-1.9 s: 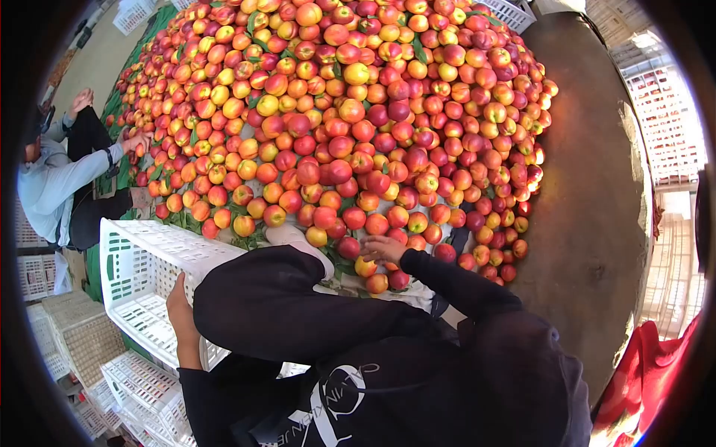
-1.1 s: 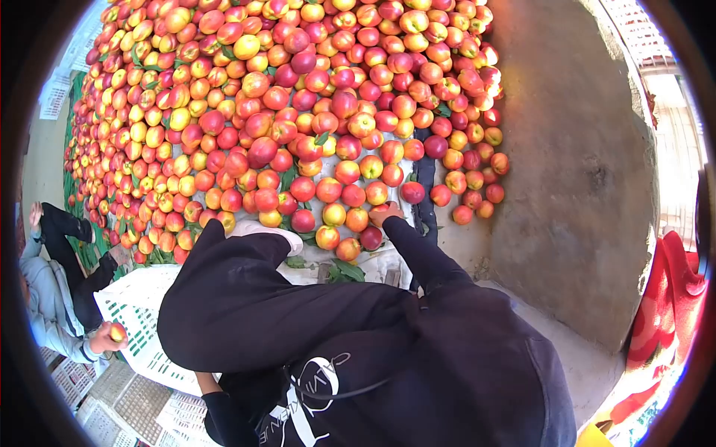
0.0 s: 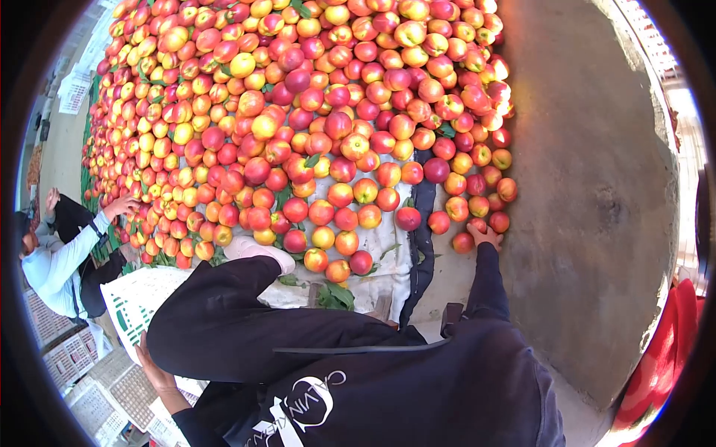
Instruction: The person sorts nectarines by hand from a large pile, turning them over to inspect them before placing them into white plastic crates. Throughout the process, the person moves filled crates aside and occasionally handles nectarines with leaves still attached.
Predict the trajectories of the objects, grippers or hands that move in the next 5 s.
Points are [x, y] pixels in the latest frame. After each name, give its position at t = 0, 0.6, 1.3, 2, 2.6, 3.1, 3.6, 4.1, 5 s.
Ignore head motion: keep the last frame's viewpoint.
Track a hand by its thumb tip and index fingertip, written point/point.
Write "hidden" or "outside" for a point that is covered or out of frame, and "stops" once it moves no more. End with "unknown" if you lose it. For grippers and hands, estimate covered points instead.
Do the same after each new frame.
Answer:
orange-red nectarine: [427, 221] [401, 196] [96, 343] hidden hidden hidden hidden hidden hidden
red nectarine: [478, 227] [425, 195] [123, 378] hidden hidden hidden hidden hidden hidden
orange nectarine: hidden [428, 254] [417, 248] [410, 243] [191, 332] [163, 345] hidden hidden hidden
red and yellow nectarine: hidden hidden hidden hidden hidden hidden hidden [165, 182] [131, 258]
left hand: [134, 348]/[145, 332] [93, 353]/[93, 324] [97, 367]/[92, 344] [163, 350]/[148, 347] [148, 327]/[163, 306] [141, 344]/[145, 338] [157, 315]/[158, 311] [145, 315]/[145, 310] [132, 321]/[136, 311]
right hand: [465, 229]/[488, 224] [419, 191]/[421, 185] [186, 247]/[170, 215] [403, 230]/[413, 233] [190, 303]/[183, 295] [224, 239]/[227, 228] [191, 234]/[189, 222] [161, 188]/[163, 173] [125, 260]/[132, 251]

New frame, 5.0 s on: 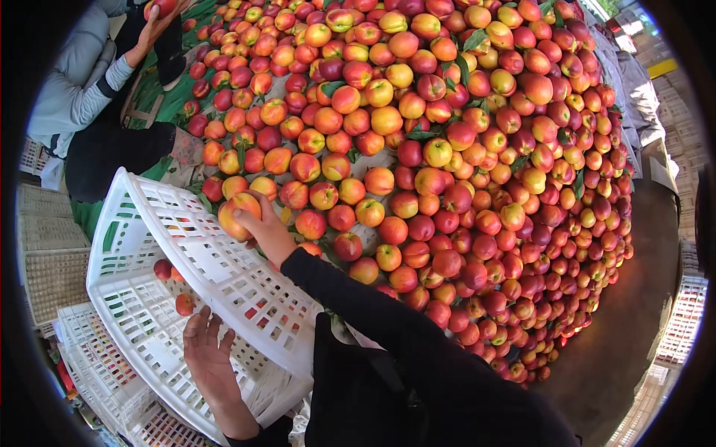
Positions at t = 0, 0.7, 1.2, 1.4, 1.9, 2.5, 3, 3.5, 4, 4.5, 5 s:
white plastic crate: [196, 302] [196, 302] [196, 302] [196, 302] [196, 302] [186, 321] [188, 307] [190, 309] [200, 307] stops
red and yellow nectarine: [239, 215] [223, 343] hidden hidden hidden hidden hidden hidden hidden hidden hidden
red nectarine: [409, 153] [402, 148] [202, 350] hidden hidden hidden hidden hidden hidden hidden hidden
yellow blemished nectarine: hidden hidden [410, 151] [409, 153] [229, 294] outside hidden hidden hidden hidden hidden
left hand: [187, 338]/[198, 316] [175, 337]/[183, 321] [175, 348]/[192, 324] [184, 346]/[184, 329] [268, 309]/[210, 263] [159, 442]/[170, 428] outside outside [399, 370]/[413, 355] unknown
right hand: [235, 215]/[243, 200] [400, 165]/[395, 142] [356, 178]/[358, 144] [402, 169]/[406, 141] [263, 239]/[237, 258] [244, 350]/[215, 334] [246, 341]/[219, 327] [245, 337]/[227, 304] [467, 214]/[483, 201] [437, 267]/[447, 239] [463, 156]/[474, 143]

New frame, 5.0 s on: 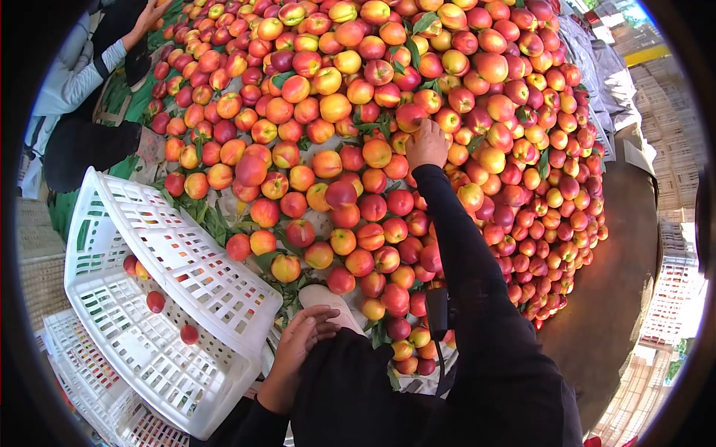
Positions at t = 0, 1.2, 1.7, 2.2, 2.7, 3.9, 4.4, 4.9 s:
orange-red nectarine: hidden hidden [402, 144] [389, 177] [238, 374] hidden hidden hidden
dark red nectarine: hidden hidden hidden hidden hidden [336, 188] [175, 342] hidden
red and yellow nectarine: hidden hidden hidden hidden hidden [378, 119] [379, 117] [217, 282]
left hand: [311, 318]/[327, 308] [314, 293]/[331, 288] [287, 257]/[298, 249] [297, 281]/[314, 274] [211, 396]/[233, 352] [169, 344]/[180, 316] [153, 336]/[161, 322] [162, 331]/[187, 287]
right hand: [412, 137]/[423, 123] [392, 134]/[391, 138] [401, 160]/[401, 134] [381, 181]/[390, 161] [304, 189]/[302, 165] [352, 184]/[342, 170] [366, 129]/[383, 103] [262, 258]/[239, 209]

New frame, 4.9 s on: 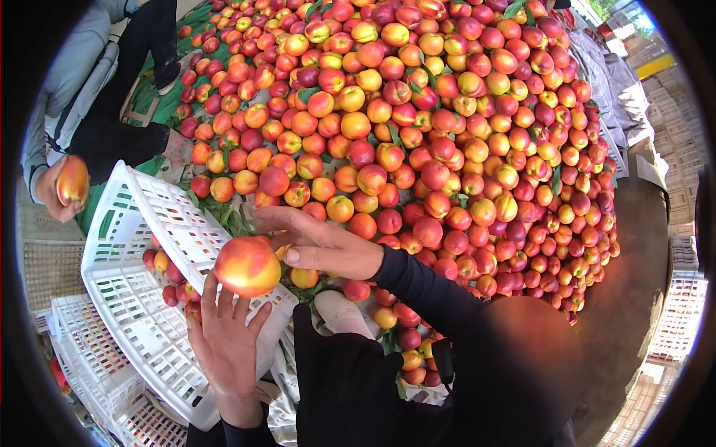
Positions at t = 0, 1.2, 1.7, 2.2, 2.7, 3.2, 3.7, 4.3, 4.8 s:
yellow and pink nectarine: hidden hidden [309, 184] [202, 357] hidden hidden hidden hidden hidden
orange and red nectarine: hidden hidden hidden hidden [344, 184] [211, 342] hidden hidden hidden
orange-red nectarine: hidden hidden hidden hidden hidden hidden [387, 188] [204, 349] hidden
red nectarine with leaf: hidden hidden hidden hidden [311, 213] [311, 213] [311, 213] [311, 213] [262, 224]
left hand: [185, 310]/[213, 274] [173, 334]/[192, 317] [172, 330]/[182, 315] [175, 344]/[192, 331] [178, 327]/[187, 312] [184, 335]/[197, 319] [214, 327]/[208, 314] [179, 338]/[194, 326] [172, 339]/[188, 313]
right hand: [289, 250]/[269, 208] [293, 213]/[285, 187] [309, 201]/[306, 174] [320, 216]/[327, 182] [343, 178]/[351, 171] [347, 201]/[362, 180] [388, 184]/[393, 176] [304, 221]/[308, 202] [257, 212]/[257, 207]

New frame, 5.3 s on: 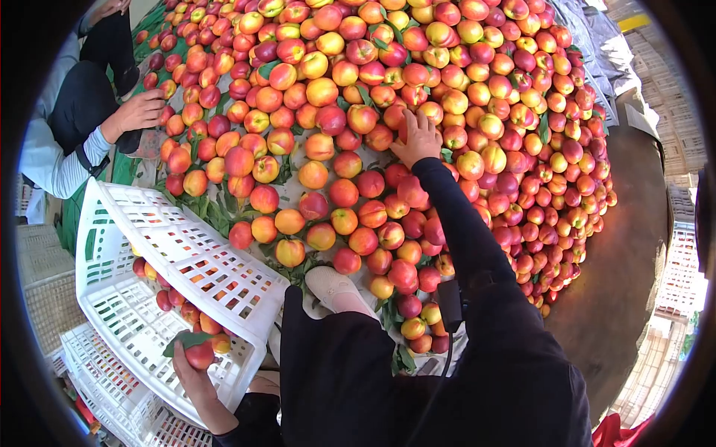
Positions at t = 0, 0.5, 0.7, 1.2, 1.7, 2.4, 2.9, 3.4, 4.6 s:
large red and yellow nectarine: [408, 130] [287, 205] [211, 275] [191, 267] hidden hidden hidden hidden hidden
orange nectarine: hidden hidden hidden [396, 204] [319, 206] hidden hidden hidden hidden
large red nectarine: hidden hidden hidden hidden hidden [364, 209] [250, 340] hidden hidden
red and green nectarine: hidden hidden hidden hidden hidden hidden hidden [370, 178] [359, 226]
left hand: [172, 345]/[181, 335] [181, 335]/[182, 306] [189, 324]/[194, 280] [175, 268]/[206, 244] [227, 273]/[246, 252] [270, 294]/[288, 272] [201, 320]/[244, 290] [193, 337]/[195, 326] [314, 247]/[325, 230]
right hand: [396, 142]/[408, 111] [307, 184]/[279, 191] [246, 231]/[209, 247] [406, 210]/[399, 184] [344, 204]/[328, 200] [355, 217]/[369, 194] [304, 189]/[315, 163] [364, 182]/[366, 153] [404, 197]/[394, 170]

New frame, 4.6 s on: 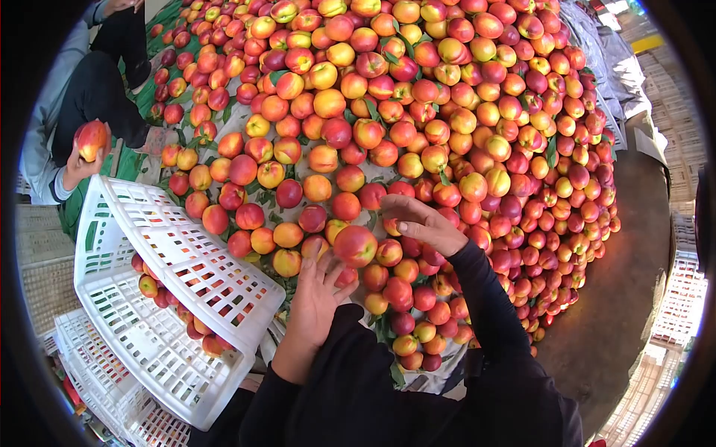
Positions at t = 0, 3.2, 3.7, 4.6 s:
yellow-orange nectarine: hidden [474, 184] [329, 264] [167, 328]
right hand: [403, 219]/[395, 190] [465, 193]/[483, 175] [357, 229]/[321, 230] [420, 221]/[441, 197]

